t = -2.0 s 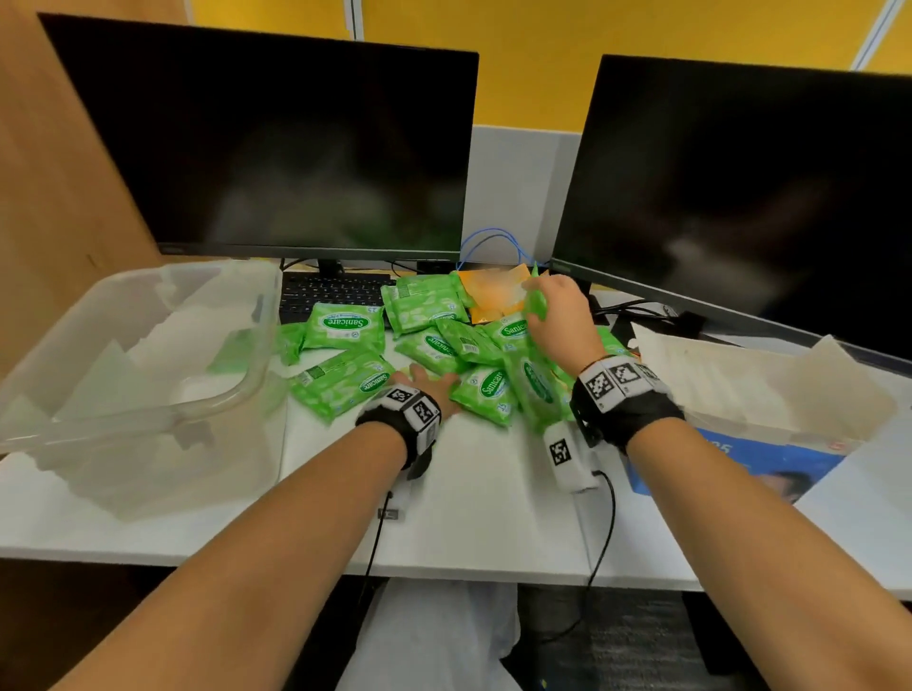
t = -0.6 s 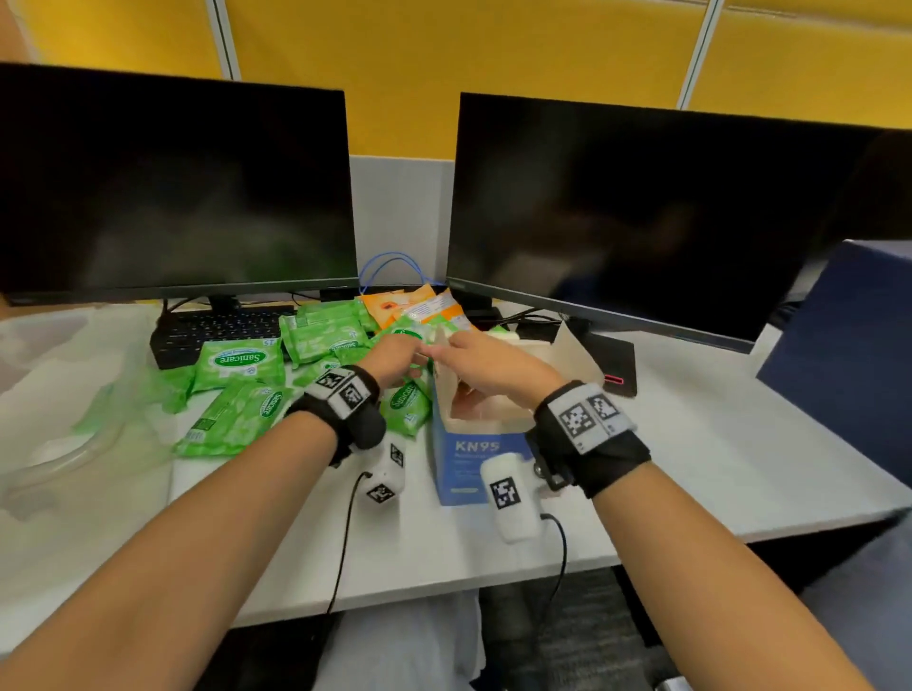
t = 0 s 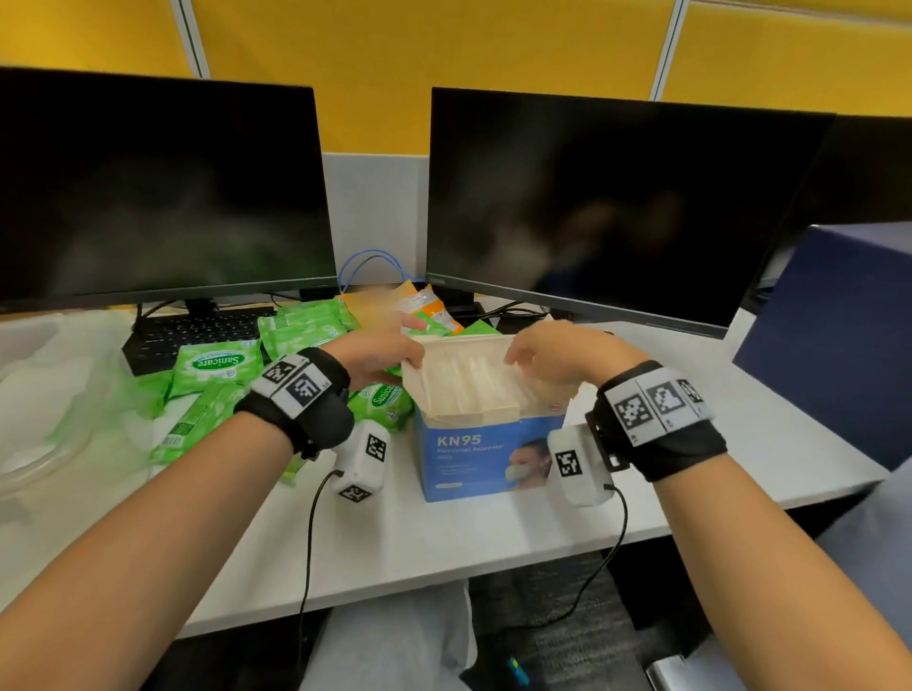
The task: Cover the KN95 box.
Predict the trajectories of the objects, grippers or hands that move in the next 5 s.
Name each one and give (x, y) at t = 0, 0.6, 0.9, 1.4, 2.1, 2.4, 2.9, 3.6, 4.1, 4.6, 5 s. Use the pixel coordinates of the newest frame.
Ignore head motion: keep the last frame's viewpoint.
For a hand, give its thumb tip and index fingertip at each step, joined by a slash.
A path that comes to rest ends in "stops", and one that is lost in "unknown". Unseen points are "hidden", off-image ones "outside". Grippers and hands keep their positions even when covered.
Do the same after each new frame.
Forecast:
blue KN95 mask box: (487, 425) (487, 417) (488, 417) (488, 428) (502, 429) (507, 429) (495, 427) stops
left hand: (420, 362)/(431, 330) (439, 319)/(424, 310) (426, 339)/(419, 310) (406, 310)/(434, 315) (495, 420)/(495, 410) (497, 439)/(501, 420) (458, 398)/(473, 389) (452, 404)/(461, 405) (471, 412)/(484, 405) (470, 429)/(484, 417) (478, 406)/(493, 405)
right hand: (534, 360)/(502, 361) (526, 339)/(535, 323) (523, 336)/(545, 315) (534, 347)/(523, 341) (540, 380)/(553, 379) (540, 380)/(555, 380) (553, 385)/(551, 385) (549, 408)/(549, 404) (516, 428)/(517, 395) (515, 443)/(517, 432) (514, 444)/(510, 423)

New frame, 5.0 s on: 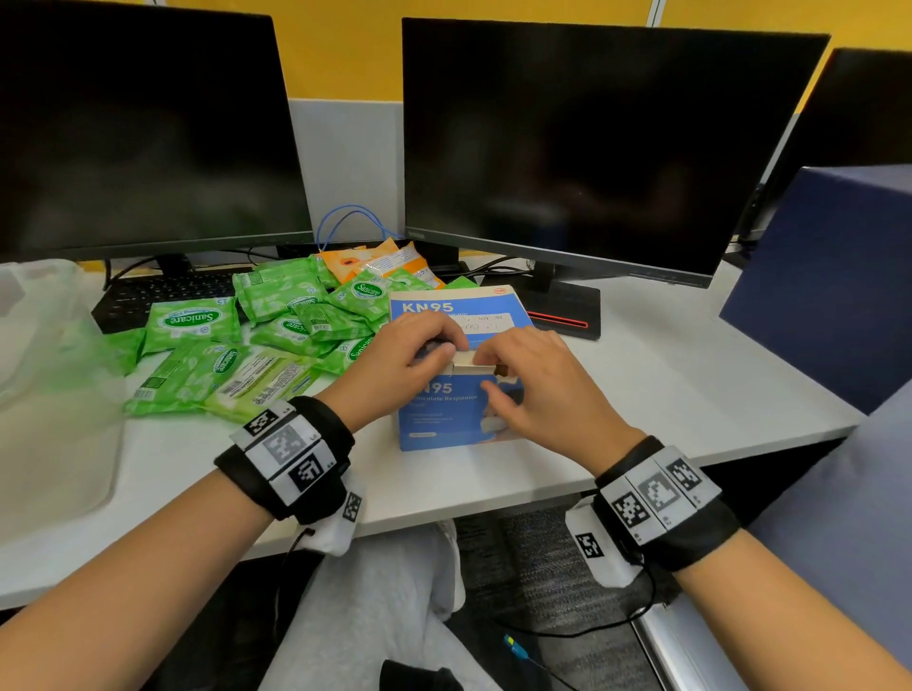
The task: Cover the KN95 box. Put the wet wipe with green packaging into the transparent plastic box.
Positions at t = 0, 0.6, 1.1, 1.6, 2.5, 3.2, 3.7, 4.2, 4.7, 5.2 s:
blue KN95 mask box: (462, 372) (461, 374) (461, 373) (459, 372) (460, 372) (460, 374) (464, 377) (479, 385) (558, 350) (558, 350)
transparent plastic box: (51, 388) (51, 388) (51, 388) (51, 388) (51, 388) (51, 388) (51, 388) (51, 388) (51, 388) outside
left hand: (447, 347)/(463, 347) (447, 344)/(467, 343) (459, 356)/(465, 358) (463, 304)/(451, 290) (460, 302)/(452, 286) (474, 311)/(464, 284) (467, 303)/(469, 288) (451, 272)/(456, 289) (354, 302)/(331, 266) (61, 379)/(53, 372)
right hand: (484, 385)/(480, 365) (483, 383)/(481, 381) (479, 370)/(472, 348) (474, 363)/(474, 361) (489, 368)/(474, 363) (493, 381)/(473, 362) (464, 354)/(469, 347) (457, 356)/(446, 289) (490, 318)/(513, 290) (307, 374)/(329, 348)

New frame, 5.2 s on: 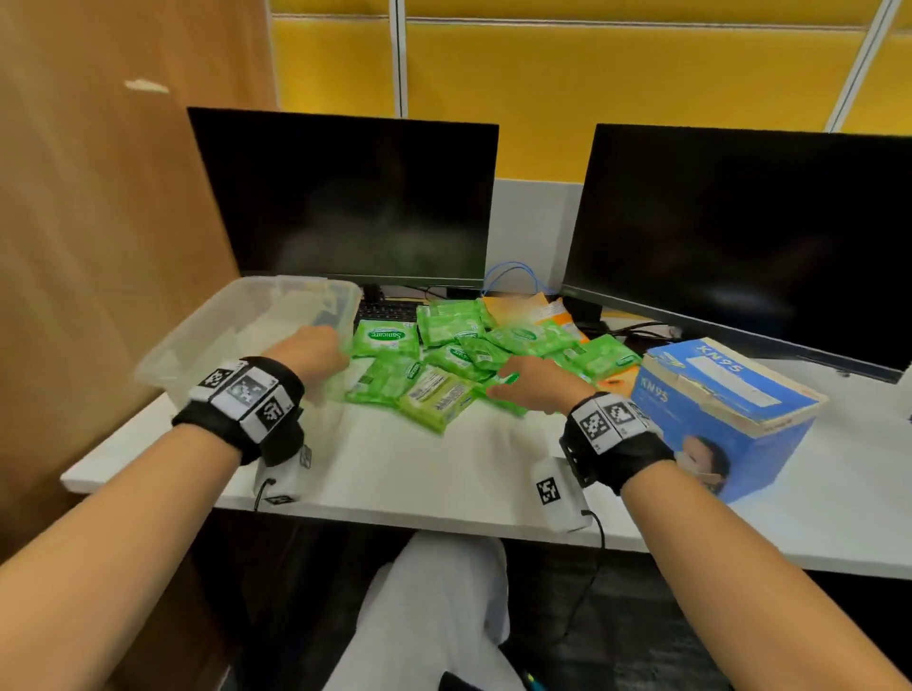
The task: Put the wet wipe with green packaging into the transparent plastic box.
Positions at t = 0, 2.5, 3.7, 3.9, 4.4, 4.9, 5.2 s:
transparent plastic box: (256, 349) (338, 337) stops
light green wet wipe pack: (436, 398) (333, 416) (328, 411) (328, 413) (330, 418) (326, 416) hidden
green wet wipe pack: hidden hidden (469, 268) (416, 256) (354, 352) (338, 404) (330, 404)
left hand: (340, 359)/(330, 353) (325, 375)/(318, 363) (328, 371)/(325, 360) (328, 375)/(325, 366) (327, 378)/(330, 369) (337, 374)/(323, 365) (345, 391)/(324, 364)
right hand: (490, 388)/(503, 373) (344, 362)/(349, 355) (472, 252)/(453, 262) (420, 230)/(397, 249) (379, 367)/(381, 365) (348, 390)/(361, 384) (442, 276)/(429, 276)

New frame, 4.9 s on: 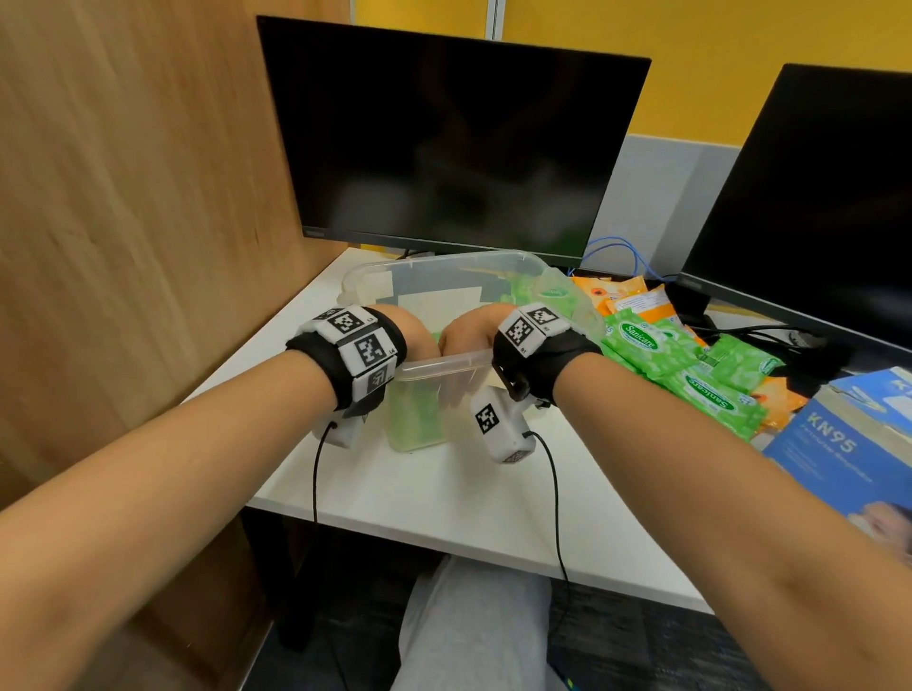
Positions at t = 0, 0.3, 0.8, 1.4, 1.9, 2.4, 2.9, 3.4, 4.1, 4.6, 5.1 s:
green wet wipe pack: hidden (575, 357) (576, 355) (562, 210) (446, 378) (433, 400) (436, 403) (441, 424) hidden hidden hidden
green wet wipe pack: hidden hidden hidden hidden hidden (574, 343) (561, 354) (632, 257) (495, 333) (460, 411) (457, 419)
left hand: (430, 375)/(409, 357) (441, 397)/(409, 355) (441, 400)/(415, 362) (448, 404)/(414, 372) (432, 329)/(407, 320) (448, 369)/(414, 355) (465, 394)/(423, 379) (475, 417)/(430, 388) (459, 379)/(431, 355) (444, 383)/(438, 370) (459, 380)/(456, 363)
right hand: (438, 391)/(447, 381) (561, 259)/(541, 257) (565, 384)/(600, 341) (554, 231)/(558, 218) (472, 359)/(479, 359) (561, 242)/(544, 233) (547, 389)/(564, 371) (592, 244)/(644, 253) (520, 344)/(521, 336) (496, 374)/(486, 372) (485, 359)/(486, 350)

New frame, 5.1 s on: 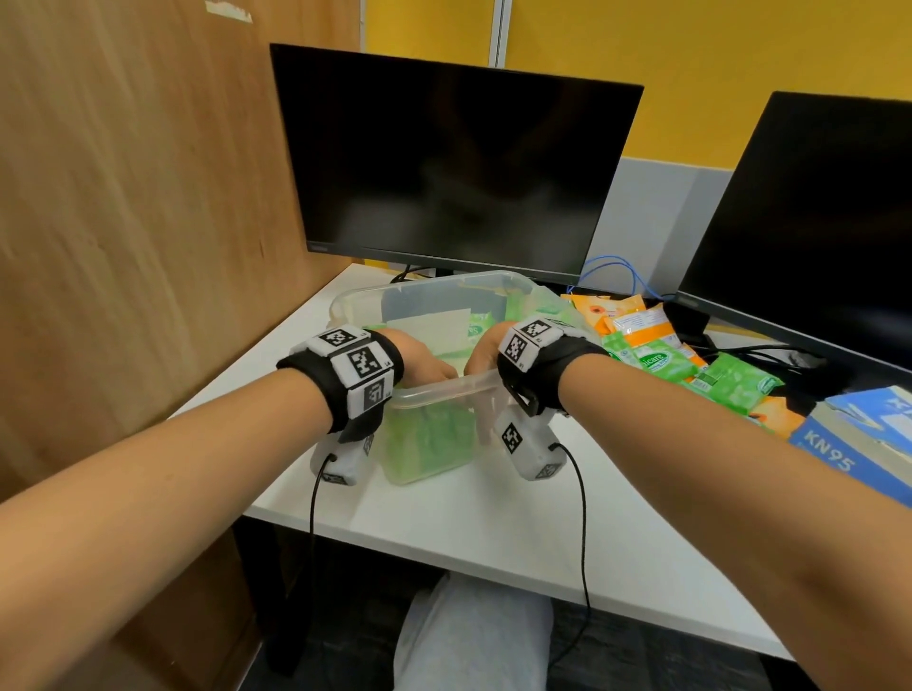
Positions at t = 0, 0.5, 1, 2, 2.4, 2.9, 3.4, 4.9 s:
transparent plastic box: (453, 373) (513, 376) (524, 371) (524, 371) (512, 367) stops
green wet wipe pack: (447, 427) (499, 434) (509, 425) hidden hidden hidden hidden hidden
green wet wipe pack: hidden hidden hidden (508, 414) (489, 398) (487, 397) (490, 397) hidden
green wet wipe pack: hidden (389, 335) (389, 335) (389, 335) (389, 335) (390, 330) (384, 354) (530, 343)
left hand: (453, 390)/(451, 375) (525, 420)/(506, 396) (536, 411)/(514, 389) (501, 379)/(492, 353) (416, 259)/(435, 263) (378, 368)/(374, 336) (406, 363)/(356, 328) (518, 395)/(515, 333)
right hand: (479, 370)/(481, 362) (541, 351)/(523, 354) (636, 396)/(634, 356) (534, 388)/(537, 392) (479, 378)/(507, 374) (479, 370)/(508, 372) (470, 368)/(507, 373) (521, 336)/(539, 343)

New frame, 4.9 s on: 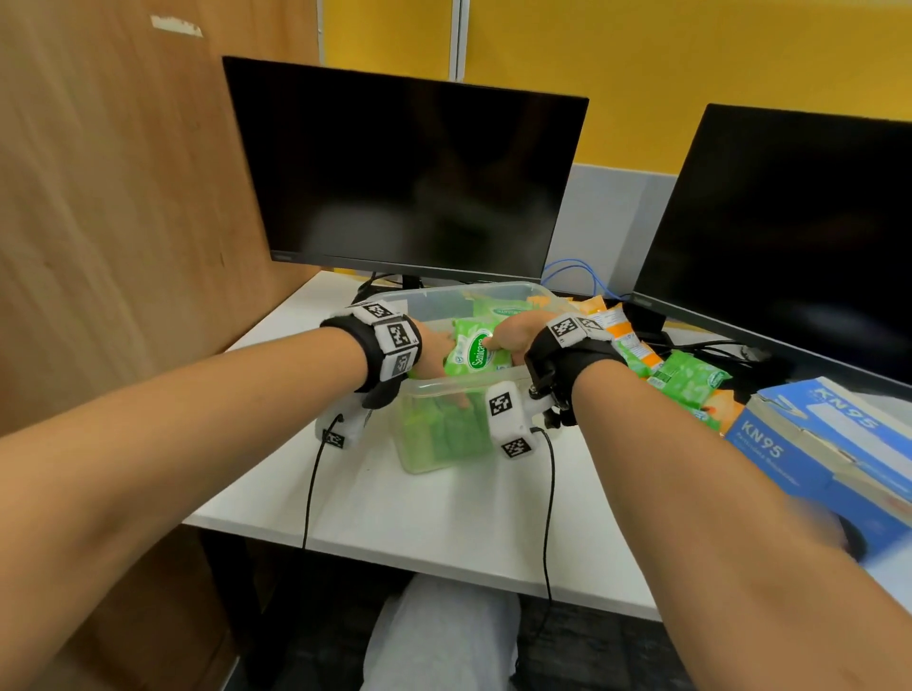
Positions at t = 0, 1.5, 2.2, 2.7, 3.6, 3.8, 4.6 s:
green wet wipe pack: (475, 349) (471, 412) (464, 411) (460, 409) stops
green wet wipe pack: hidden (505, 342) (494, 346) (503, 387) hidden hidden (483, 400)
left hand: (473, 398)/(472, 338) (475, 409)/(467, 394) (467, 404)/(466, 399) (469, 403)/(467, 394) (456, 387)/(466, 388) (456, 390)/(467, 390) (463, 386)/(450, 353)
right hand: (480, 340)/(498, 347) (521, 361)/(524, 351) (528, 350)/(525, 350) (528, 378)/(531, 379) unknown

